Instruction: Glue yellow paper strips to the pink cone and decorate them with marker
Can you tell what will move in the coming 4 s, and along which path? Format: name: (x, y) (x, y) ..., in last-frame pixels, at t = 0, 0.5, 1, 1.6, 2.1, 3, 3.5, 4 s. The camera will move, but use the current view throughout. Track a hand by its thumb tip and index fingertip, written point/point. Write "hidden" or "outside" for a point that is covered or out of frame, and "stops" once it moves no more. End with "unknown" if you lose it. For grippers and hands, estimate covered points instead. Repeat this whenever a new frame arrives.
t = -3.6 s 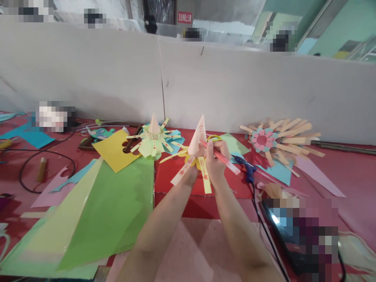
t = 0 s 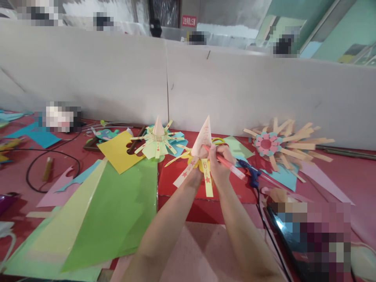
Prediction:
left hand: (210, 150)/(208, 155) (208, 148)/(208, 150) (210, 150)/(208, 151) (208, 147)/(207, 151) (208, 148)/(207, 150) (197, 151)/(197, 149) unknown
right hand: (213, 145)/(214, 157) (214, 145)/(214, 156) (214, 144)/(215, 154) (213, 146)/(215, 157) (217, 143)/(218, 153) (205, 148)/(210, 158) stops

